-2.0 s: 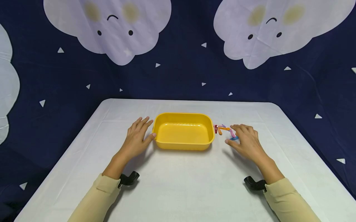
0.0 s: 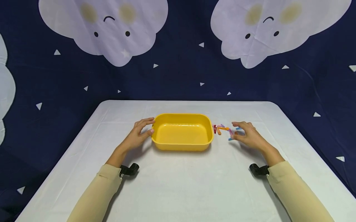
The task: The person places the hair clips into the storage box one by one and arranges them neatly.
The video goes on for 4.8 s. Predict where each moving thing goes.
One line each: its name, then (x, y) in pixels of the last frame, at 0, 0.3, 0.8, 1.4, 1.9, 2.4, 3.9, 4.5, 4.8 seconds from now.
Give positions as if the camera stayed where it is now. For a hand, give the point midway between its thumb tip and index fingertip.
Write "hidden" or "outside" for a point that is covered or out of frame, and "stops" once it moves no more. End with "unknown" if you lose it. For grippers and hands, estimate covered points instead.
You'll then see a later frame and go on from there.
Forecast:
pink hair clip: (231, 133) (231, 133) (231, 133) (232, 133) (231, 133) (231, 133) (226, 124) (211, 121) (200, 120)
right hand: (233, 130) (234, 131) (234, 131) (233, 132) (232, 132) (231, 132) (227, 124) (210, 121) (200, 119)

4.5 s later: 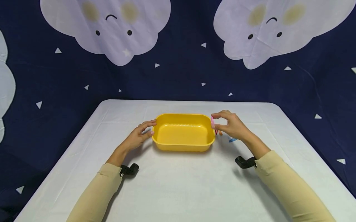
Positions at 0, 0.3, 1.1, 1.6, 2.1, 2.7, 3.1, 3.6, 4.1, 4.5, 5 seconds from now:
pink hair clip: (212, 121) (202, 121) (190, 122) (178, 126) (169, 131) (163, 137) (161, 139) (161, 140) stops
yellow plastic storage box: (184, 133) (184, 133) (184, 134) (185, 136) (186, 139) stops
right hand: (212, 121) (201, 120) (189, 121) (177, 125) (168, 130) (162, 136) (161, 137) (161, 139) (160, 142) stops

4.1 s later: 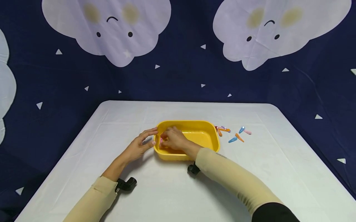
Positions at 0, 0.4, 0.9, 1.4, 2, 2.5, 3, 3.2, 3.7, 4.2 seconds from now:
right hand: (160, 142) (160, 143) (160, 143) (160, 140) (166, 134) (180, 122) (198, 115) (205, 114) (215, 120) (219, 125)

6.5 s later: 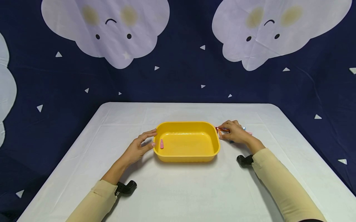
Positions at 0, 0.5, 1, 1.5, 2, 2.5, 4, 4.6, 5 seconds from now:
orange hair clip: (220, 134) (220, 132) (220, 129) (220, 123) (218, 120) (208, 120) (181, 128) (172, 130) (168, 132)
right hand: (220, 133) (220, 132) (220, 128) (220, 123) (217, 120) (208, 120) (179, 128) (172, 131) (167, 133)

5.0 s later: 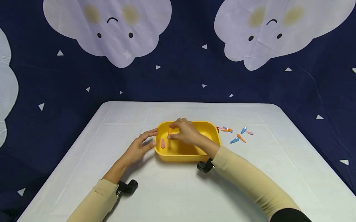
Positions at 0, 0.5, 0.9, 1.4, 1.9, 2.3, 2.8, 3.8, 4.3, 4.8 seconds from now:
orange hair clip: (170, 132) (168, 134) (167, 136) (167, 138) (167, 141) stops
right hand: (169, 133) (167, 135) (167, 136) (167, 139) (167, 142) (167, 143) (166, 144) (166, 144) (166, 141) (167, 137)

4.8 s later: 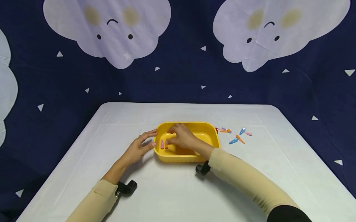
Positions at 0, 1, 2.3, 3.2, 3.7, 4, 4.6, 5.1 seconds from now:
right hand: (167, 137) (187, 126) (226, 126) (231, 136) (232, 138) stops

